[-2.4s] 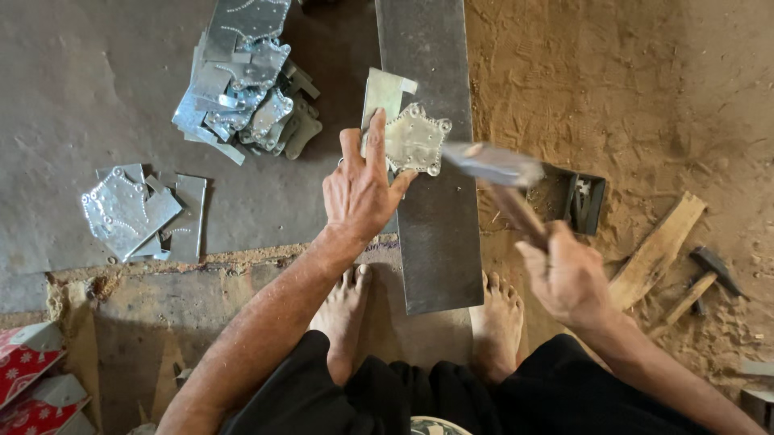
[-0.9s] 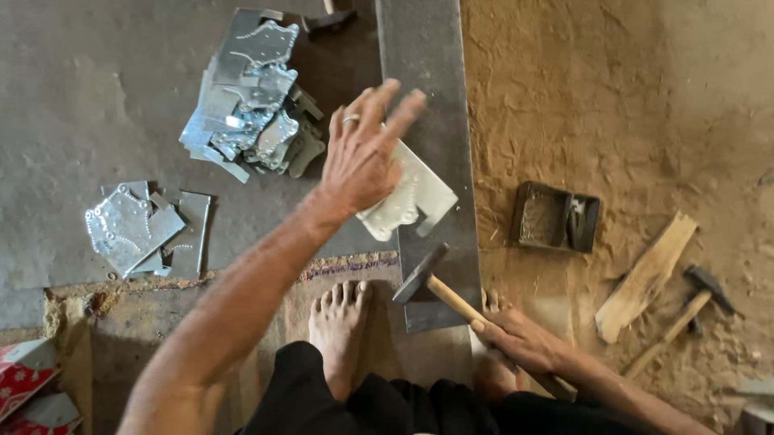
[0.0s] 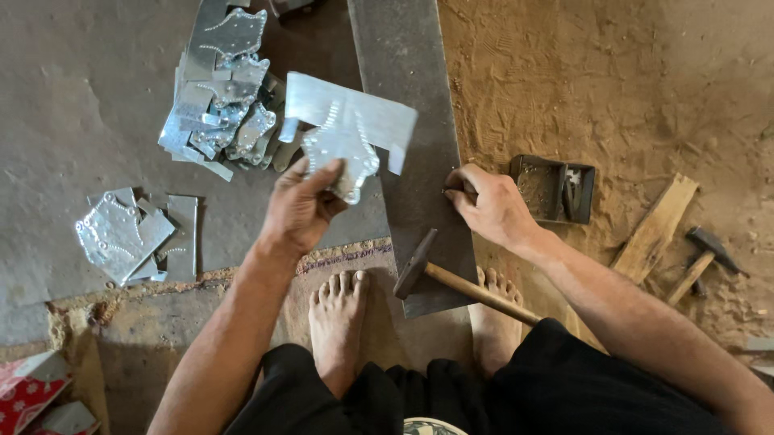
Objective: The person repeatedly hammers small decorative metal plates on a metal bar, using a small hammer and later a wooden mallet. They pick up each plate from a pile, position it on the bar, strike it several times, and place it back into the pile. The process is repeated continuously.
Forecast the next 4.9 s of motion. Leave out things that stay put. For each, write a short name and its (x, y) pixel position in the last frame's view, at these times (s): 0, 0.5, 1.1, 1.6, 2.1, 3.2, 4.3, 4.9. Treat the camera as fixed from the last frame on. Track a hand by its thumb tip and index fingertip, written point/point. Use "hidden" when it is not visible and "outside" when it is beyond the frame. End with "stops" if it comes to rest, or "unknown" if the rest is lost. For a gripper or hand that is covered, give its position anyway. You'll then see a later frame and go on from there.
small hammer with wooden handle: (462, 286) (462, 286) (462, 286) (463, 252) (446, 205) (673, 181) (441, 268) (441, 268)
embossed metal latch plate: (346, 130) (332, 148) (381, 149) (383, 155) (380, 155) (376, 153) (374, 133) (347, 128)
left hand: (336, 168)/(336, 157) (308, 166)/(320, 173) (379, 169)/(368, 160) (380, 174)/(371, 164) (378, 176)/(367, 170) (369, 168)/(358, 165) (373, 169)/(368, 187) (351, 153)/(352, 178)
right hand: (453, 196)/(457, 185) (438, 190)/(437, 184) (471, 233)/(471, 238) (485, 273)/(499, 278) (469, 236)/(483, 232) (509, 232)/(515, 232) (511, 214)/(498, 209) (383, 189)/(400, 179)

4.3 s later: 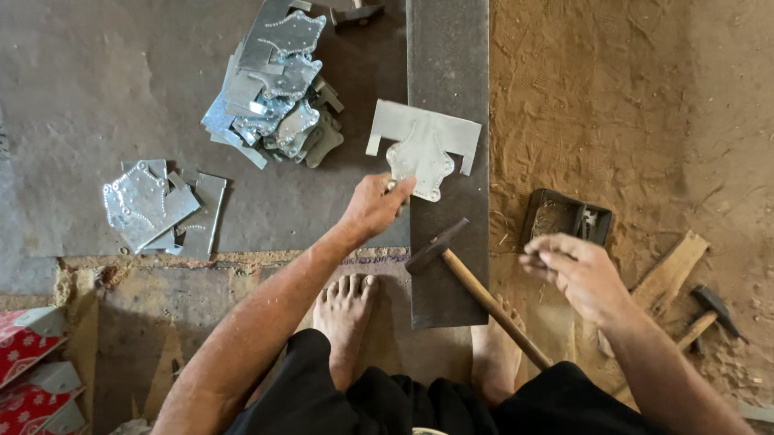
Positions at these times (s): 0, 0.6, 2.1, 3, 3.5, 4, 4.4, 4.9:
small hammer with wooden handle: (479, 292) (479, 292) (475, 239) (470, 231) (587, 242) (466, 297) (475, 307) (475, 307)
embossed metal latch plate: (423, 145) (402, 131) (405, 156) (407, 154) (408, 153) (295, 79) (284, 84) (284, 84)
left hand: (415, 180)/(404, 198) (399, 159)/(395, 185) (403, 193)/(385, 207) (404, 191)/(387, 207) (406, 190)/(394, 196) (311, 124)/(318, 131) (305, 184)/(304, 193) (187, 238)/(155, 220)
right hand: (547, 253)/(533, 246) (422, 202)/(441, 195) (486, 266)/(511, 273) (486, 273)/(499, 275) (552, 276)/(551, 290) (477, 316)/(483, 316) (557, 250)/(565, 230) (543, 238)/(533, 223)

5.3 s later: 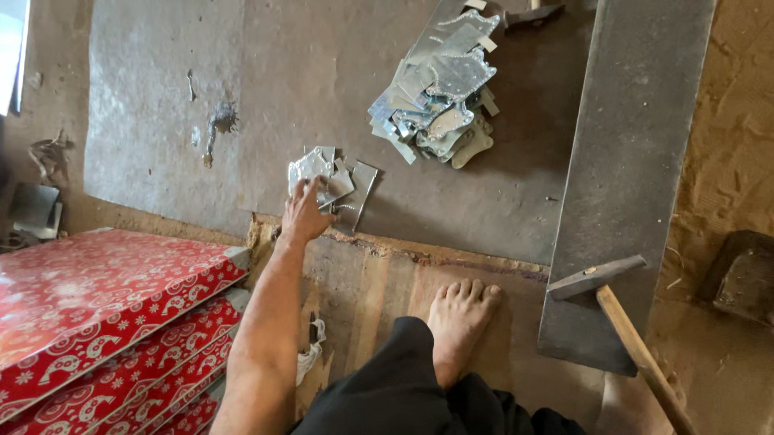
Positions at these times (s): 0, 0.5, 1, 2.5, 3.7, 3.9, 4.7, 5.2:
small hammer with wooden handle: (626, 332) (626, 332) (626, 332) (626, 332) (703, 264) (668, 257) (674, 337) (659, 352)
embossed metal latch plate: (318, 178) (321, 182) (279, 123) (595, 163) (592, 172) (595, 171) (588, 176) (537, 169)
left hand: (338, 217)/(316, 170) (333, 200)/(334, 197) (260, 141)/(249, 131) (594, 187)/(586, 162) (588, 195)/(571, 181) (588, 194)/(567, 184) (571, 192)/(543, 151) (521, 164)/(532, 162)

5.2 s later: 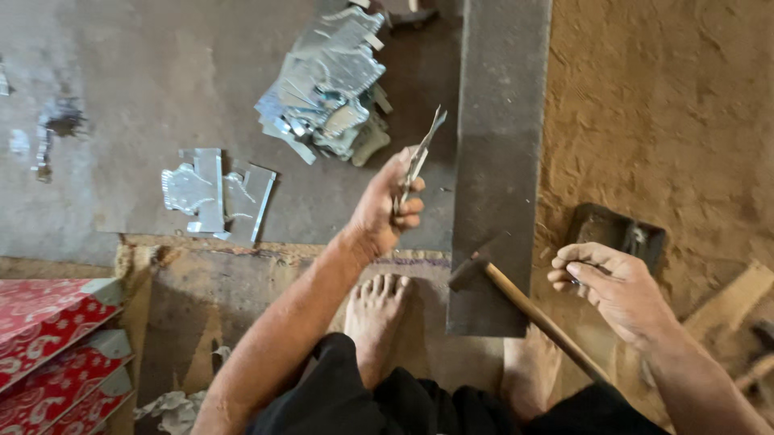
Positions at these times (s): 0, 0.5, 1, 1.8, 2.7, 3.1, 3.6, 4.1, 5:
small hammer with wooden handle: (525, 304) (525, 304) (525, 304) (525, 304) (541, 232) (536, 229) (656, 286) (518, 319) (531, 321)
embossed metal latch plate: (418, 160) (407, 147) (416, 154) (458, 156) (462, 157) (469, 151) (472, 154) (515, 146) (443, 106)
left hand: (403, 155)/(414, 154) (405, 167)/(387, 145) (415, 176)/(395, 142) (465, 186)/(439, 130) (466, 193)/(446, 133) (467, 191)/(452, 130) (467, 191)/(455, 129) (478, 169)/(482, 110) (405, 129)/(398, 121)
right hand: (573, 264)/(559, 258) (568, 245)/(559, 241) (518, 201)/(510, 198) (568, 247)/(556, 246) (560, 276)/(571, 280) (558, 273)/(577, 278) (579, 275)/(584, 260) (552, 306)/(543, 315) (532, 222)/(534, 226)

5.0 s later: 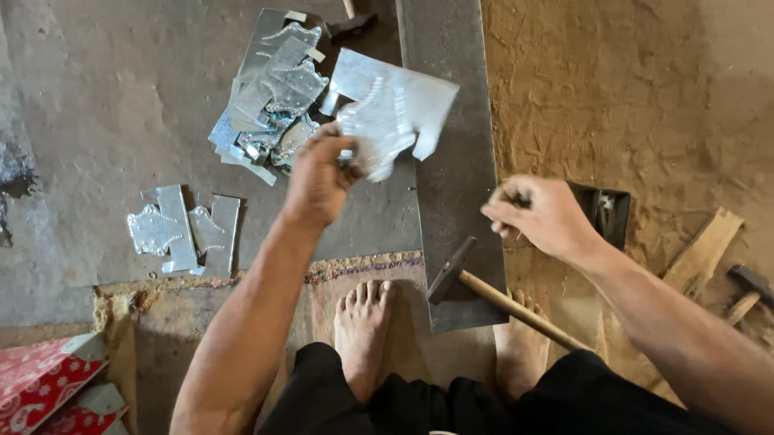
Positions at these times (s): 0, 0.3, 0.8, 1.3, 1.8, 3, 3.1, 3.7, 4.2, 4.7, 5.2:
small hammer with wooden handle: (505, 303) (505, 303) (499, 300) (517, 232) (518, 217) (505, 292) (505, 292) (505, 292) (505, 292) (513, 280) (515, 223)
embossed metal latch plate: (387, 111) (384, 135) (432, 145) (430, 150) (432, 151) (433, 152) (435, 154) (435, 138) (434, 126) (438, 140) (441, 134)
left hand: (354, 139)/(346, 133) (353, 150)/(355, 153) (429, 166)/(400, 159) (431, 172)/(399, 165) (432, 174)/(398, 161) (414, 171)/(404, 179) (412, 173)/(408, 184) (421, 153)/(417, 156) (418, 158)/(415, 157) (436, 176)/(431, 174) (436, 174)/(424, 178)
right hand: (491, 208)/(495, 211) (437, 188)/(453, 184) (512, 325)/(521, 303) (546, 272)/(552, 282) (535, 248)/(545, 234) (556, 274)/(540, 261) (558, 262)/(543, 250) unknown

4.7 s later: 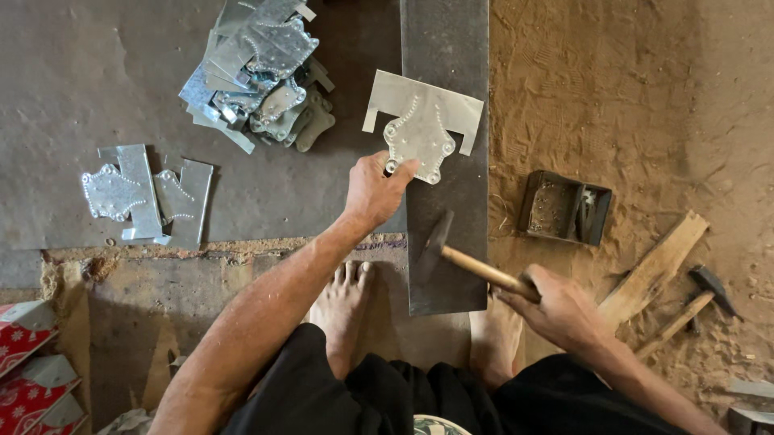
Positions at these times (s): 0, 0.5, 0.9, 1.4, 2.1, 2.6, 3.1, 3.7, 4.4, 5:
small hammer with wooden handle: (484, 271) (492, 214) (490, 209) (484, 208) (512, 238) (492, 272) (492, 272) (492, 272) (503, 255) (514, 208)
embossed metal latch plate: (421, 123) (425, 118) (428, 117) (429, 115) (386, 92) (264, 31) stops
embossed metal latch plate: (123, 193) (123, 193) (123, 193) (123, 193) (123, 193) (123, 193) (64, 192) (344, 107) (420, 147) (418, 143)
left hand: (416, 160)/(411, 158) (417, 158)/(404, 161) (419, 158)/(406, 159) (421, 159)/(407, 162) (386, 128)/(379, 133) (179, 174)/(140, 152) (79, 189)/(58, 178) (314, 116)/(326, 130) (424, 164)/(413, 151) (422, 161)/(405, 148)
right hand: (506, 298)/(529, 291) (516, 254)/(526, 256) (518, 251)/(531, 252) (515, 255)/(525, 258) (519, 272)/(522, 276) (555, 247)/(542, 236) (533, 231)/(533, 237) (447, 173)/(449, 164) (525, 285)/(546, 293) (527, 247)/(537, 241)

